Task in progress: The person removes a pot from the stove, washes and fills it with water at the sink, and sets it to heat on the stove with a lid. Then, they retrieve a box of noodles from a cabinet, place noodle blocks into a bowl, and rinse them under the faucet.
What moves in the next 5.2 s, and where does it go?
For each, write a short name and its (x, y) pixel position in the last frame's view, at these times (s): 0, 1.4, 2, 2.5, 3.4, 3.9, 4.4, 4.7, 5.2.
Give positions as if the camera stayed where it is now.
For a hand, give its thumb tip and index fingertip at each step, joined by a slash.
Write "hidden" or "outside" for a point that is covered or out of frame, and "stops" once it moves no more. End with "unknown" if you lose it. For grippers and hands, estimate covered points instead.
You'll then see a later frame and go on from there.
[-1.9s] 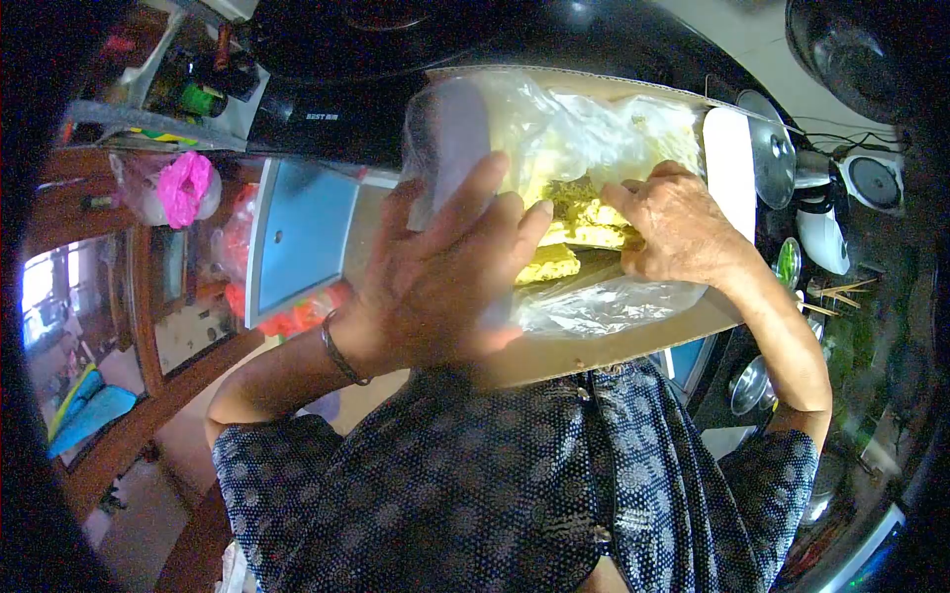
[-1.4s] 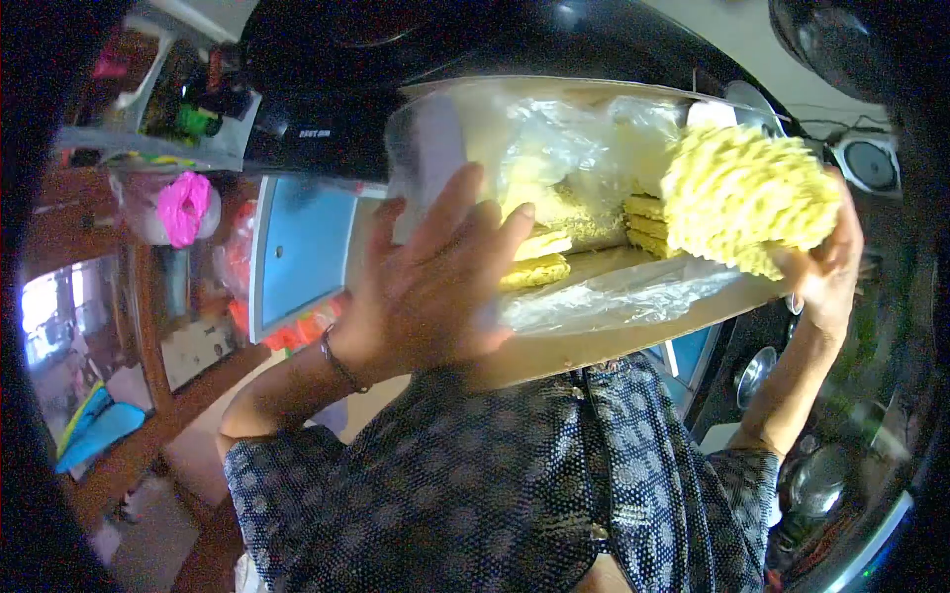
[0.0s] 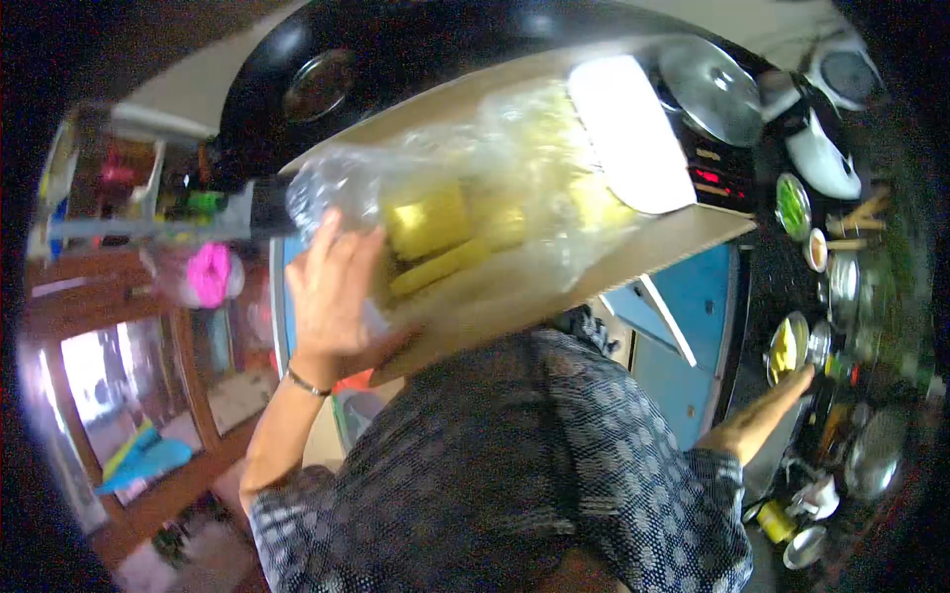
clear plastic liner bag: (460, 208) (428, 213) (432, 212) (478, 208) (453, 214) (434, 205) (428, 202) (431, 199) (436, 199)
yellow dried noodle block: (426, 219) (456, 220) (631, 121) (840, 312) (783, 351) stops
yellow dried noodle block: (438, 267) (438, 267) (438, 267) (438, 267) (438, 267) (438, 267) (436, 263) (450, 251) (443, 197)
left hand: (403, 315)/(375, 230) (390, 325)/(360, 242) (398, 321)/(366, 232) (413, 314)/(382, 228) (396, 318)/(365, 231) (398, 313)/(363, 230) (387, 318)/(364, 237) (392, 314)/(369, 236) (402, 313)/(363, 218)
right hand: (821, 329)/(814, 326) (437, 208)/(436, 186) (680, 148)/(670, 110) (848, 364)/(844, 354) (821, 325)/(816, 322) (476, 216)/(471, 188) (427, 265)/(430, 248) (442, 236)/(445, 224) (485, 181)/(467, 160)

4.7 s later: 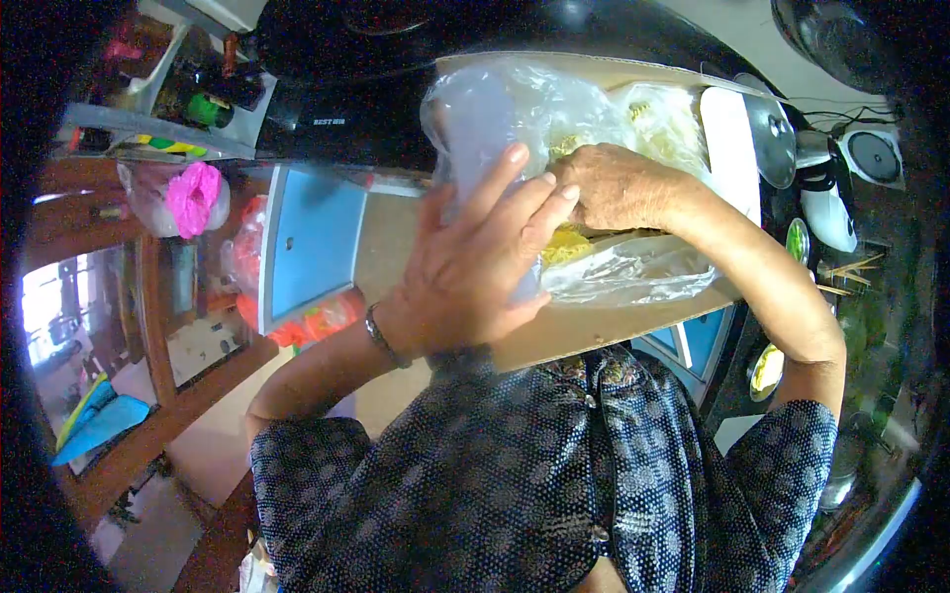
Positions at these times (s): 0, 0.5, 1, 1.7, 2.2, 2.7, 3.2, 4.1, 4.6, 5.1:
white cardboard noodle box: (591, 211) (588, 196) (599, 164) stops
clear plastic liner bag: (567, 170) (579, 173) (673, 184) (726, 229) stops
yellow dried noodle block: (564, 230) (619, 180) (849, 199) (798, 308) (772, 352) (774, 388) (777, 388) (777, 376) (777, 373) (772, 367)
left hand: (530, 293)/(561, 198) (542, 294)/(570, 177) (622, 230)/(664, 180) (771, 373)/(780, 341) (773, 359)/(774, 353) (780, 391)/(783, 382) (785, 396)/(789, 385) (783, 379)/(786, 370) (786, 382)/(788, 374) (782, 375)/(783, 364)
right hand: (573, 213)/(570, 200) (689, 187)/(666, 156) (872, 263)/(865, 233) (797, 353)/(798, 332) (770, 393)/(768, 375) (794, 398)/(789, 385) (790, 397)/(790, 386) (788, 386)/(790, 377) (789, 389)/(792, 380) (788, 397)/(791, 389)

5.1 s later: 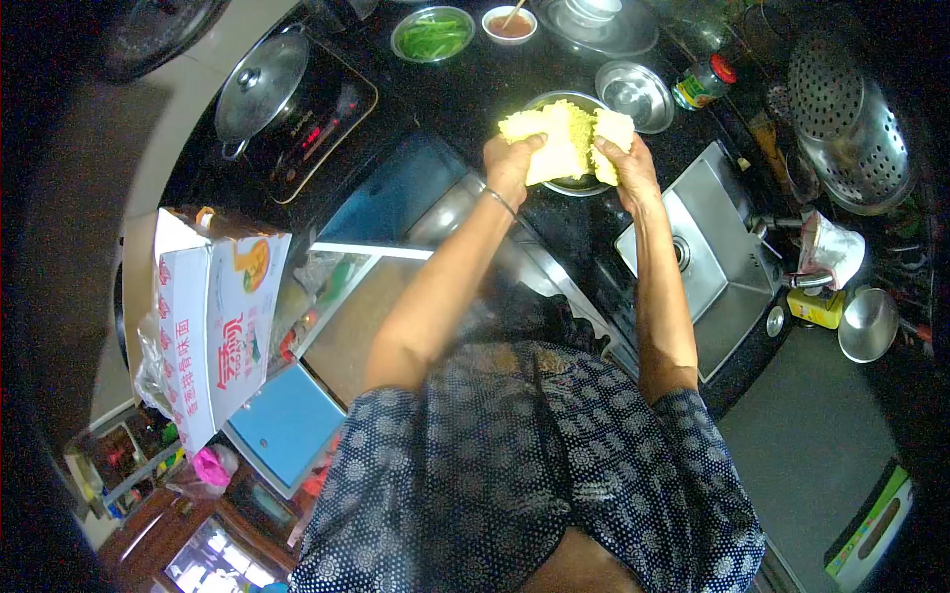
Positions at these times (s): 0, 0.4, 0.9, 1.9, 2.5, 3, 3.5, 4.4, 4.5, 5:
clear plastic liner bag: (151, 365) (151, 365) (151, 365) (151, 365) (151, 365) (151, 365) (151, 365) (151, 365) (151, 365) (165, 381)
yellow dried noodle block: (537, 145) (527, 156) (528, 159) (522, 166) (525, 164) (431, 183) (100, 294) (185, 367) stops
small broken noodle piece: (612, 144) (633, 162) (628, 156) (596, 153) (596, 153) hidden hidden hidden hidden hidden
left hand: (545, 138)/(538, 125) (529, 147)/(521, 137) (532, 150)/(525, 137) (521, 156)/(518, 146) (518, 158)/(521, 142) (398, 193)/(414, 172) (234, 397)/(241, 377) (236, 430)/(236, 416) (233, 431)/(232, 416) (214, 449)/(212, 441)
right hand: (597, 139)/(601, 122) (635, 151)/(627, 140) (638, 149)/(627, 139) (617, 157)/(614, 164) (597, 159)/(596, 153) (442, 178)/(435, 166) (92, 308)/(87, 286) (173, 370)/(165, 362) (169, 361)/(160, 354) (135, 368)/(126, 351)

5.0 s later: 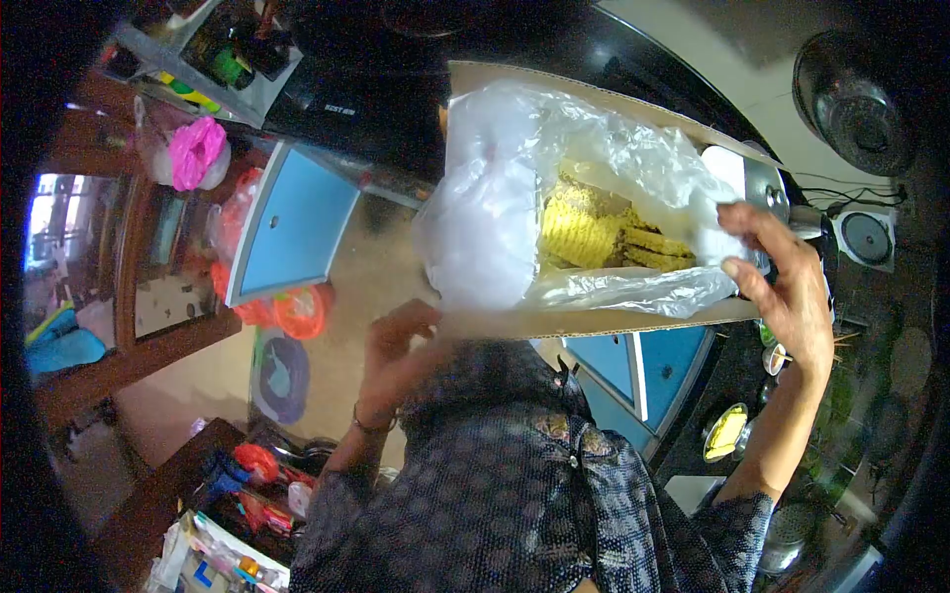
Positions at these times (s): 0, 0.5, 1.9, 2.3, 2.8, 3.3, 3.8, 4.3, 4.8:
white cardboard noodle box: (591, 211) (591, 211) (591, 215) (592, 213) (597, 211) (622, 204) (613, 208) (608, 212) (622, 233)
clear plastic liner bag: (572, 205) (589, 198) (615, 214) (608, 223) (627, 186) (627, 186) hidden hidden hidden
left hand: (443, 343)/(446, 323) (429, 249)/(424, 190) (613, 313)/(630, 294) (551, 340)/(590, 284) (542, 219)/(553, 198) (464, 142)/(420, 77) (503, 141)/(482, 91) (491, 152)/(481, 120) (534, 240)/(495, 194)
right hand: (729, 264)/(735, 213) (717, 301)/(729, 265) (656, 261)/(638, 239) (657, 256)/(653, 242) (723, 283)/(730, 235) (692, 302)/(738, 297) (663, 298)/(610, 264) (629, 262)/(596, 240) (641, 267)/(612, 262)

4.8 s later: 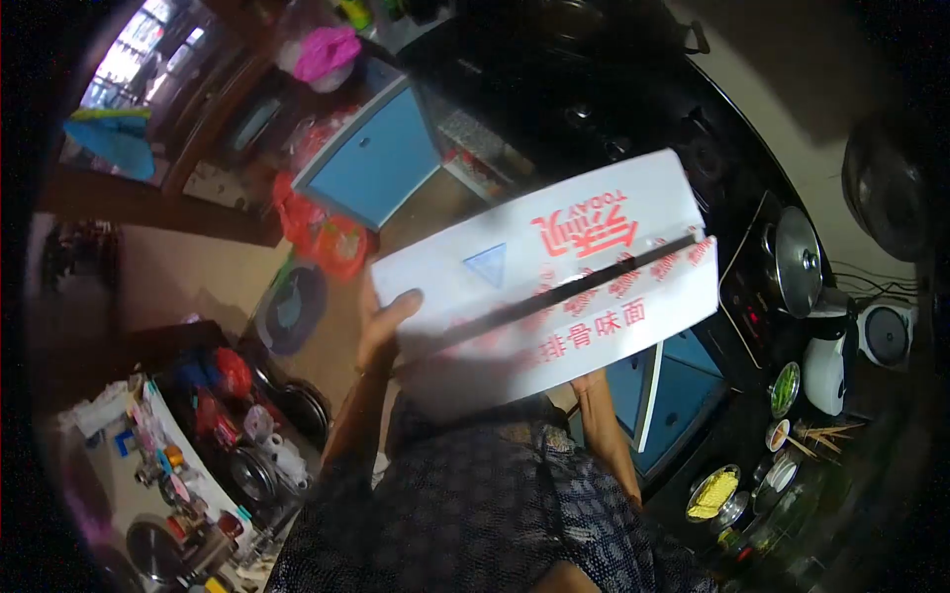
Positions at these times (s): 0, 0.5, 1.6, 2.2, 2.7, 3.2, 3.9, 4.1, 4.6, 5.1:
white cardboard noodle box: (549, 289) (483, 290) (446, 177) (450, 181) (451, 176) (462, 139) (482, 126) (484, 132) hidden hidden
blue cabinet door: (371, 157) (371, 157) (371, 157) (371, 157) (371, 157) (371, 157) (371, 157) (371, 157) (406, 119) (430, 153)
blue cabinet door: (631, 393) (631, 393) (631, 393) (631, 393) (631, 393) (631, 393) (631, 393) (631, 393) (642, 333) (644, 348)
left hand: (421, 294)/(408, 252) (403, 365)/(381, 353) (396, 209)/(382, 209) (399, 204)/(383, 203) (402, 190)/(383, 189) (428, 131)/(402, 139) (456, 105)/(466, 106) (462, 119)/(466, 117) (334, 174)/(319, 166) (388, 195)/(381, 195)
right hand: (600, 319)/(577, 306) (552, 284)/(521, 288) (487, 179)/(472, 188) (492, 183)/(478, 195) (500, 171)/(487, 180) (511, 150)/(495, 153) (512, 154)/(507, 149) (516, 202)/(512, 201) (637, 302)/(666, 279) (657, 381)/(672, 375)

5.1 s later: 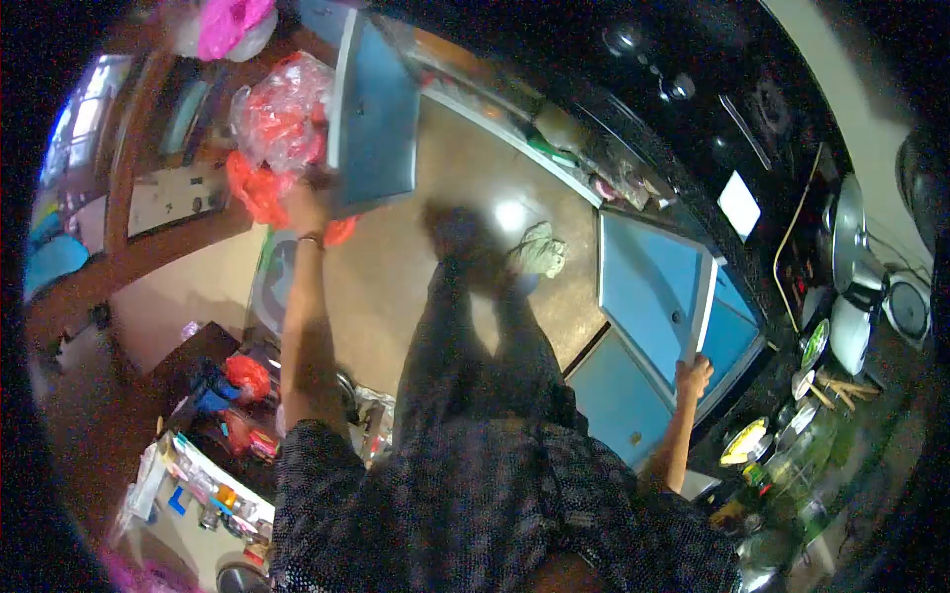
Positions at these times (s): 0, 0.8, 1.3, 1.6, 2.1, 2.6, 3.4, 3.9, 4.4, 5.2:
blue cabinet door: (371, 116) (409, 59) (419, 66) (415, 60) (484, 72) stops
blue cabinet door: (656, 296) (625, 304) (602, 250) (616, 211) (617, 197) (660, 204) stops
left hand: (330, 177)/(322, 178) (510, 100)/(502, 113) (509, 102)/(504, 110) (533, 79)/(519, 74) (492, 112)/(498, 111) (381, 289)/(388, 292) (633, 438)/(633, 438) (690, 441)/(689, 441) (731, 453)/(730, 446) (744, 477)/(775, 465)
right hand: (681, 360)/(697, 354) (648, 348)/(657, 349) (601, 257)/(603, 262) (609, 196)/(609, 198) (614, 154)/(629, 147) (552, 294)/(548, 304) (657, 493)/(658, 492) (735, 490)/(747, 482) stops

